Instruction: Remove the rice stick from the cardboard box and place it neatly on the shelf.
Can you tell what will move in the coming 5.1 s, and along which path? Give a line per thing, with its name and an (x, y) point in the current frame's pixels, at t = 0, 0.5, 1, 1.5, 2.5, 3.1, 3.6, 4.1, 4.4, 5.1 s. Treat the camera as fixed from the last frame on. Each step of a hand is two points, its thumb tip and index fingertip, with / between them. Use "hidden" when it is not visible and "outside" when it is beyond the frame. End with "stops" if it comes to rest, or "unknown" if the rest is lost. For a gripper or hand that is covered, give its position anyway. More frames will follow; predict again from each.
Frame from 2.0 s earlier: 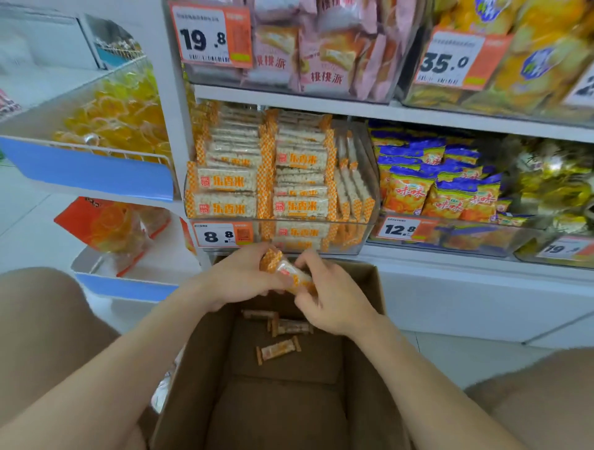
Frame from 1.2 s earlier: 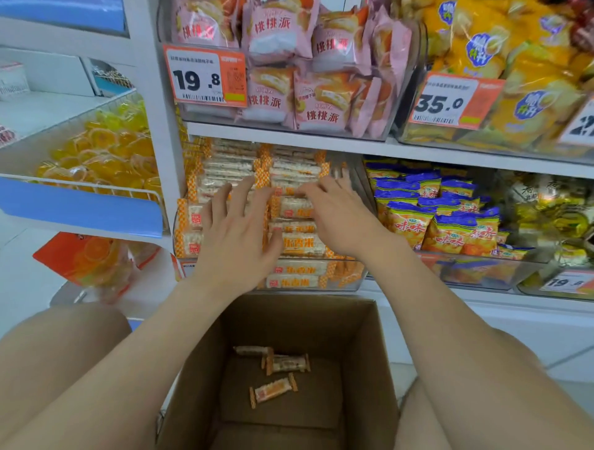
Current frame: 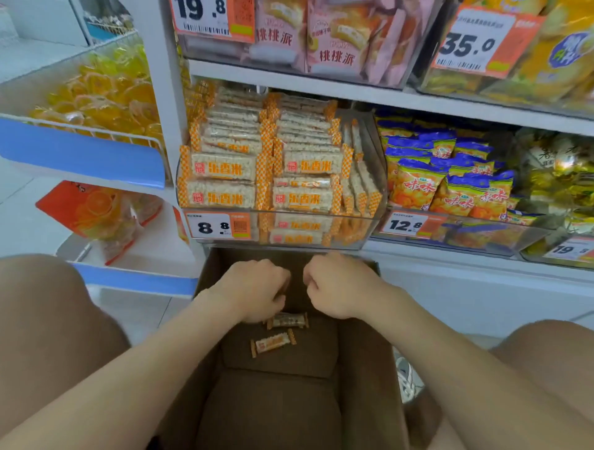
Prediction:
orange-and-white rice stick pack: (273, 343) (273, 343) (278, 343) (265, 349) (254, 363) (273, 345) (297, 313) (296, 239) (316, 170) (301, 180)
orange-and-white rice stick pack: (289, 321) (289, 321) (293, 323) (287, 343) (290, 350) (295, 341) (308, 289) (301, 222) (322, 155) (300, 166)
left hand: (288, 291)/(284, 290) (262, 354)/(260, 339) (260, 358)/(269, 341) (259, 356)/(261, 343) (246, 367)/(247, 338) (265, 341)/(269, 321) (275, 305)/(284, 282) (288, 229)/(285, 201) (268, 178)/(260, 139) (258, 204)/(267, 146)
right hand: (314, 280)/(313, 290) (309, 349)/(309, 345) (305, 359)/(294, 338) (297, 365)/(294, 340) (293, 383)/(279, 350) (297, 344)/(292, 331) (314, 289)/(316, 269) (307, 243)/(317, 217) (335, 175)/(331, 144) (334, 193)/(312, 147)

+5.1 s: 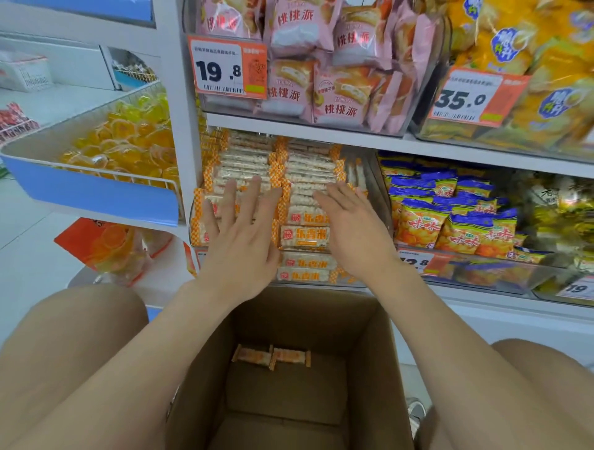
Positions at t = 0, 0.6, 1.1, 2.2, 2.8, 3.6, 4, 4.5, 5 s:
orange-and-white rice stick pack: (253, 356) (253, 356) (253, 356) (283, 379) (296, 344) (300, 264) (313, 235) (308, 246) (317, 239)
orange-and-white rice stick pack: (291, 356) (291, 356) (291, 356) (303, 375) (340, 337) (308, 245) (315, 222) (306, 233) (322, 222)
left hand: (266, 241)/(276, 186) (281, 248)/(297, 205) (259, 358)/(259, 357) (266, 395)/(271, 374) (290, 355)/(291, 333) (301, 251)/(296, 224) (271, 250)/(276, 218) (285, 256)/(288, 220) (289, 247)/(285, 224)
right hand: (340, 230)/(319, 186) (335, 232)/(326, 218) (312, 379)/(309, 369) (306, 399)/(317, 367) (335, 344)/(348, 341) (319, 262)/(306, 229) (338, 234)/(331, 211) (337, 256)/(321, 229) (346, 232)/(343, 216)

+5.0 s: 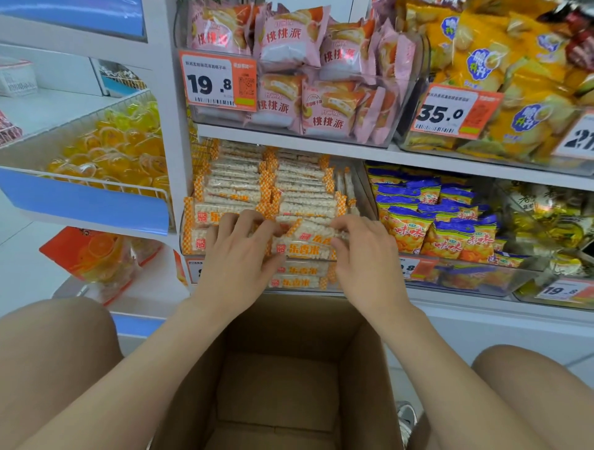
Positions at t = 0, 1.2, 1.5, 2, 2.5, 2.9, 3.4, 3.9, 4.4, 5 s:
orange-and-white rice stick pack: (305, 248) (299, 228) stops
orange-and-white rice stick pack: (311, 230) (297, 224) (287, 222) (287, 222) (287, 222) (287, 222) (287, 222) (287, 222) (287, 222) (305, 219)
clear plastic bin of rice sticks: (275, 230) (275, 230) (275, 230) (275, 230) (275, 230) (275, 230) (275, 230) (278, 229) (282, 214) (287, 222)
left hand: (280, 254)/(275, 232) (260, 245)/(237, 202) (268, 245)/(254, 198) (267, 225)/(254, 186) (265, 224)/(253, 184) (294, 239)/(297, 196) (307, 247)/(313, 207) (245, 252)/(168, 223) (250, 230)/(201, 212) (265, 224)/(238, 179)
right hand: (335, 239)/(332, 223) (326, 232)/(322, 211) (315, 231)/(308, 200) (284, 225)/(299, 191) (280, 227)/(298, 189) (326, 218)/(346, 184) (343, 267)/(353, 223) (339, 265)/(376, 234) (347, 251)/(381, 227) (320, 241)/(349, 198)

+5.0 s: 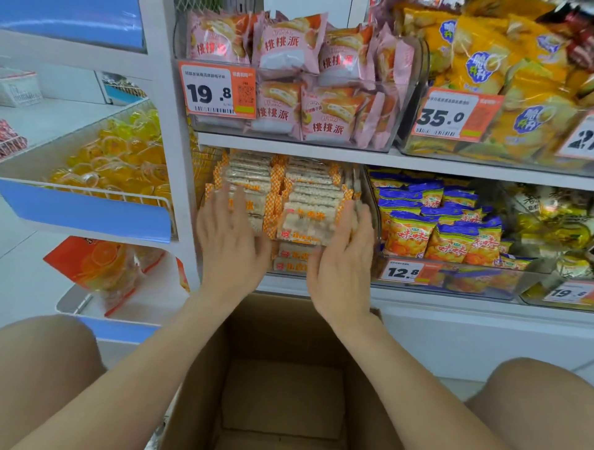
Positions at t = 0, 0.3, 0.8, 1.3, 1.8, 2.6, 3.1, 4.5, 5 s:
orange-and-white rice stick pack: (306, 225) (282, 379) (282, 379) (244, 419) (273, 391) (247, 261) (299, 211) stops
left hand: (266, 230)/(239, 187) (272, 224)/(267, 188) (267, 301)/(272, 288) (239, 395)/(244, 387) (247, 381)/(253, 378) (230, 252)/(226, 243) (270, 221)/(257, 182) (277, 214)/(262, 180) (280, 212)/(276, 195)
right hand: (322, 246)/(350, 204) (333, 230)/(321, 209) (283, 382)/(278, 382) (262, 439)/(247, 420) (293, 417)/(290, 388) (264, 270)/(263, 251) (322, 221)/(316, 206) (300, 222)/(306, 191) (318, 219)/(320, 200)

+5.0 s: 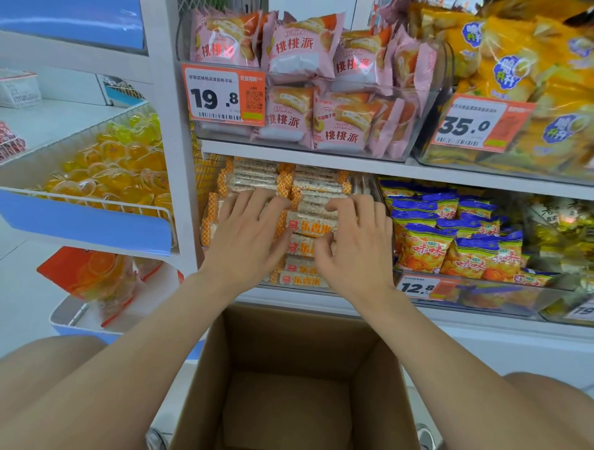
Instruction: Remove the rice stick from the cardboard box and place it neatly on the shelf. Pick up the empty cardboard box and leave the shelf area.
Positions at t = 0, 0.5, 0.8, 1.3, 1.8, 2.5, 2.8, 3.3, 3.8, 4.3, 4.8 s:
open brown cardboard box: (292, 397) (292, 397) (292, 397) (292, 397) outside hidden hidden hidden hidden hidden hidden
left hand: (289, 226)/(285, 207) (266, 355)/(260, 358) (294, 361)/(285, 360) outside (202, 449)/(183, 402) (420, 383)/(364, 355) unknown
right hand: (330, 233)/(332, 212) (310, 351)/(305, 354) (310, 355)/(310, 350) outside outside/(417, 414) unknown

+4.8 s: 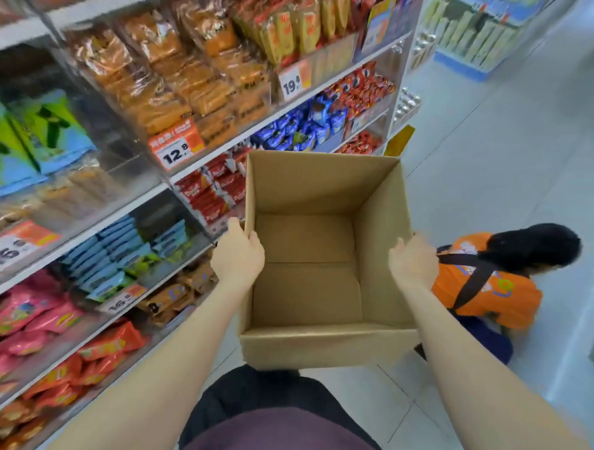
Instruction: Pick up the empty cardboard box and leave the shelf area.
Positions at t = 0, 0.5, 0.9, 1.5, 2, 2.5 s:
open brown cardboard box: (320, 260) (407, 168) (468, 115) (507, 50) (469, 57) (426, 97)
left hand: (250, 231)/(239, 228) (368, 118)/(354, 111) (450, 59)/(443, 59) (483, 14)/(476, 13) (454, 38)/(444, 39) (423, 86)/(409, 84)
right hand: (403, 241)/(414, 240) (487, 144)/(498, 149) (550, 96)/(553, 103) (584, 19)/(588, 25) (519, 28)/(520, 30) (459, 71)/(456, 71)

